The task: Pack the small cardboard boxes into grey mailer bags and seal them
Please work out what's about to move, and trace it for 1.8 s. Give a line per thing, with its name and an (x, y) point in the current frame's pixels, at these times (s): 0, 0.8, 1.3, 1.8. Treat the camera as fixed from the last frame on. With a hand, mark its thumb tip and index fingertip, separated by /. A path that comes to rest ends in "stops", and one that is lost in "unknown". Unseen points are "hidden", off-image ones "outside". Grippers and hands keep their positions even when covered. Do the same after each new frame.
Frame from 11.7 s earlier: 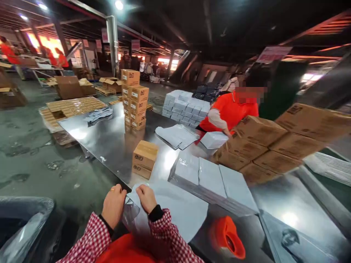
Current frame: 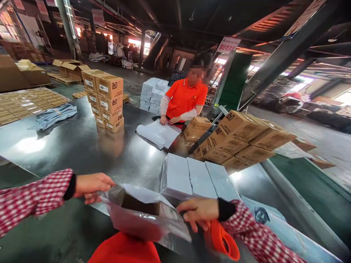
grey mailer bag: (144, 216) (141, 217) (140, 208) (138, 202)
left hand: (109, 192)/(112, 194) (123, 202)/(121, 210) (121, 186)/(122, 196) (116, 186)/(115, 190)
right hand: (183, 217)/(177, 216) (139, 218)/(128, 215) (167, 202)/(163, 197) (151, 171)/(152, 171)

